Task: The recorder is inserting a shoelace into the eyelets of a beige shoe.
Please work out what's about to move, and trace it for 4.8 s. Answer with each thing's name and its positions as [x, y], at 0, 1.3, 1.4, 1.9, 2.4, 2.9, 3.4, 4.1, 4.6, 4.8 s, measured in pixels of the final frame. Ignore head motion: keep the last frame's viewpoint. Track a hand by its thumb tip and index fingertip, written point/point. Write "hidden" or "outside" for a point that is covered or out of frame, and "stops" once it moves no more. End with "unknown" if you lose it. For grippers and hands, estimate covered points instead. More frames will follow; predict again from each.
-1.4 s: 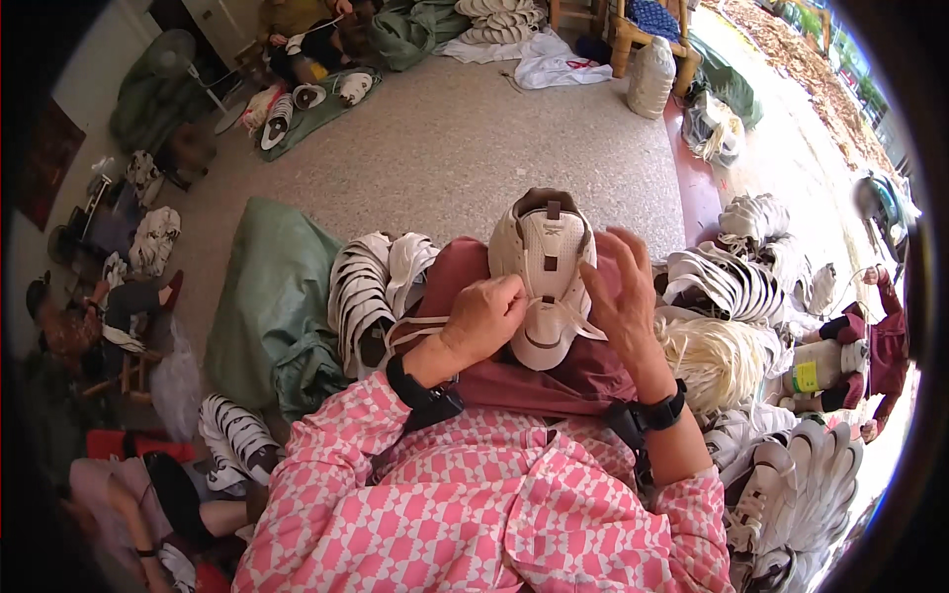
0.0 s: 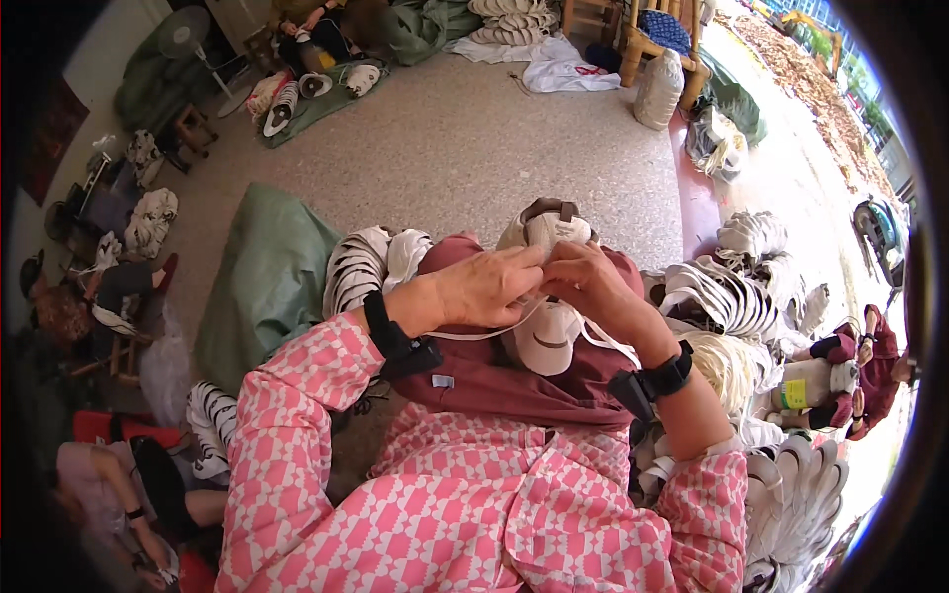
cream flat shoelace: [546, 299] [575, 323] [572, 318] [577, 314] [568, 311] [538, 241] [587, 279] [610, 294] [592, 287] [584, 279]
left hand: [526, 307]/[530, 290] [531, 308]/[528, 300] [534, 307]/[534, 298] [569, 299]/[574, 293] [574, 302]/[576, 295] [467, 147]/[470, 143] [560, 244]/[567, 233] [560, 303]/[573, 297] [563, 236]/[582, 237] [553, 247]/[574, 235]
right hand: [549, 293]/[545, 289] [634, 292]/[631, 297] [602, 298]/[597, 293] [580, 324]/[585, 293] [584, 317]/[594, 302] [573, 323]/[586, 303] [575, 297]/[567, 252] [747, 242]/[733, 222] [701, 226]/[698, 212] [602, 245]/[598, 242]

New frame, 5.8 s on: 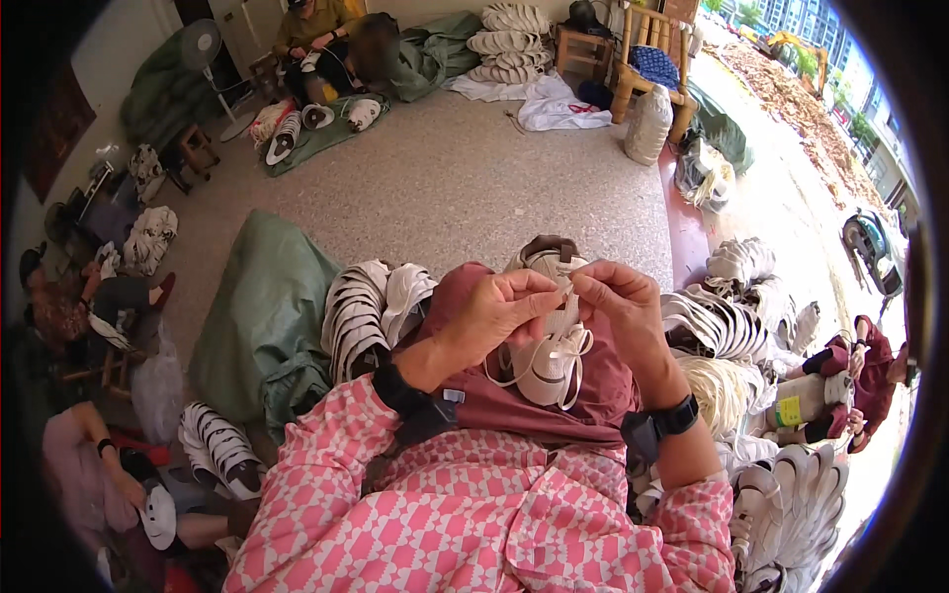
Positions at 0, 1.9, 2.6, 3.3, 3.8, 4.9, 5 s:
beige shoe: [546, 323] [554, 317] [553, 322] [540, 319] [527, 314] [538, 318] [537, 318]
cream flat shoelace: [566, 329] hidden hidden [748, 282] [563, 326] [558, 338] [560, 338]
left hand: [556, 295]/[563, 293] [557, 321]/[564, 298] [559, 312]/[585, 270] [588, 318]/[590, 303] [360, 221]/[372, 239] [557, 319]/[563, 315] [554, 319]/[560, 316]

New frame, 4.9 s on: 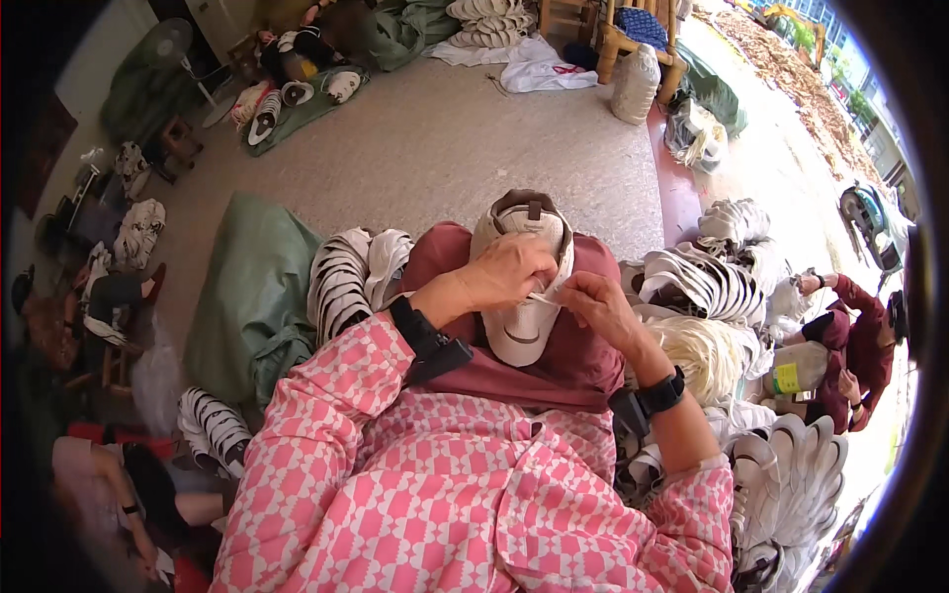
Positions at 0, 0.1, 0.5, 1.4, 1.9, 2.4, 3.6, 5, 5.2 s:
cream flat shoelace: [543, 298] [545, 298] [550, 296] [486, 292] [491, 248] [500, 261] [534, 292] [536, 287] [533, 275]
left hand: [541, 278]/[547, 274] [538, 279]/[544, 276] [542, 283]/[547, 281] [396, 208]/[395, 209] [424, 206]/[431, 226] [399, 215]/[400, 218] [533, 267]/[527, 258] [521, 301]/[525, 284] [524, 293]/[522, 284]
right hand: [563, 296]/[561, 302] [558, 294]/[556, 298] [563, 292]/[564, 266] [559, 276]/[557, 272] [551, 301]/[551, 285] [589, 317]/[593, 303] [567, 271]/[571, 227] [562, 288]/[560, 257] [544, 285]/[549, 268]

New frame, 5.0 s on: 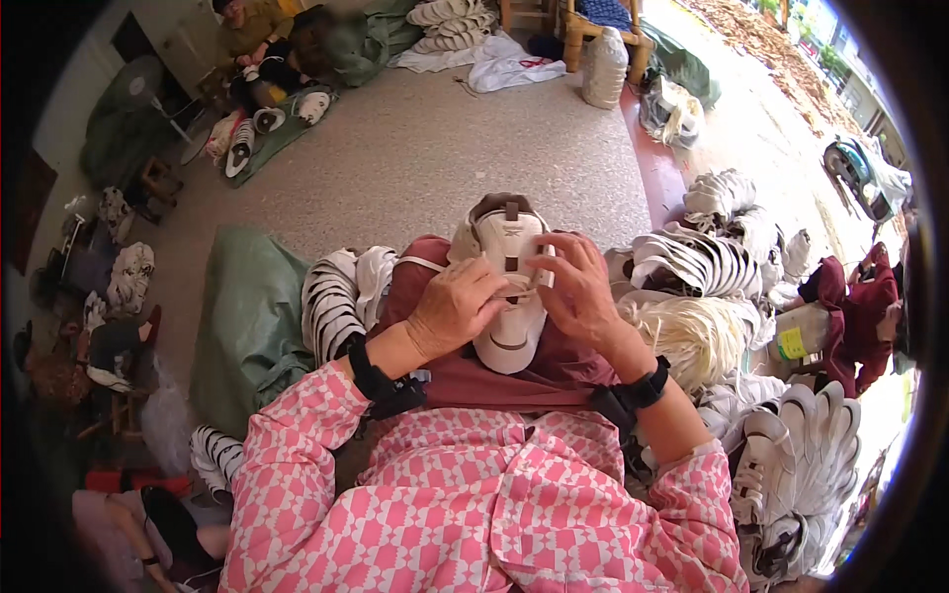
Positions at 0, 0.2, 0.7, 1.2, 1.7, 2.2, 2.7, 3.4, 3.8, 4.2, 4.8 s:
cream flat shoelace: [516, 289] [511, 277] [509, 277] [514, 291] [462, 254] [389, 243] [371, 284] [491, 291] [489, 293] [496, 293] [507, 290]
left hand: [503, 305]/[504, 288] [506, 297]/[502, 288] [481, 274]/[471, 237] [407, 286]/[406, 278] [323, 189]/[335, 164] [180, 182]/[189, 159] [169, 244]/[171, 231] [476, 292]/[475, 292] [480, 295]/[475, 299] [484, 293]/[477, 297] [489, 294]/[499, 276]
right hand: [543, 287]/[537, 257] [524, 286]/[526, 269] [531, 272]/[528, 266] [725, 252]/[708, 251] [577, 284]/[580, 279] [517, 287]/[520, 278] [498, 300]/[504, 292] [501, 298]/[509, 296] [499, 296]/[508, 297] [498, 296]/[506, 297] [516, 281]/[517, 274]

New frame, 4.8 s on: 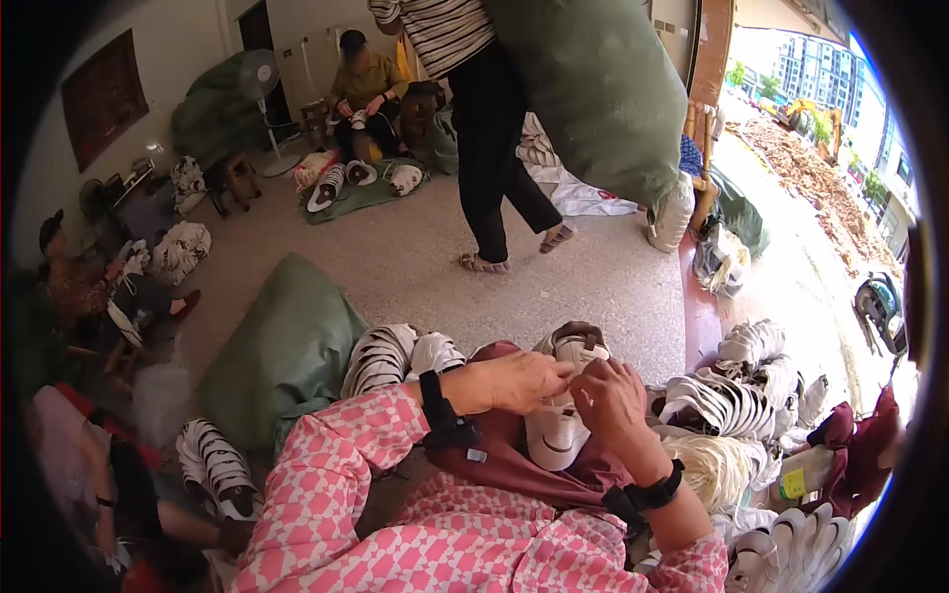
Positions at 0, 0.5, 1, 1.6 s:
cream flat shoelace: [564, 400] [545, 413] [541, 413] [574, 407]
left hand: [547, 400]/[560, 387] [542, 401]/[547, 392] [541, 401]/[541, 394] [568, 412]/[567, 393]
right hand: [574, 394]/[576, 389] [561, 403]/[554, 398] [559, 400]/[553, 398] [607, 348]/[590, 360]

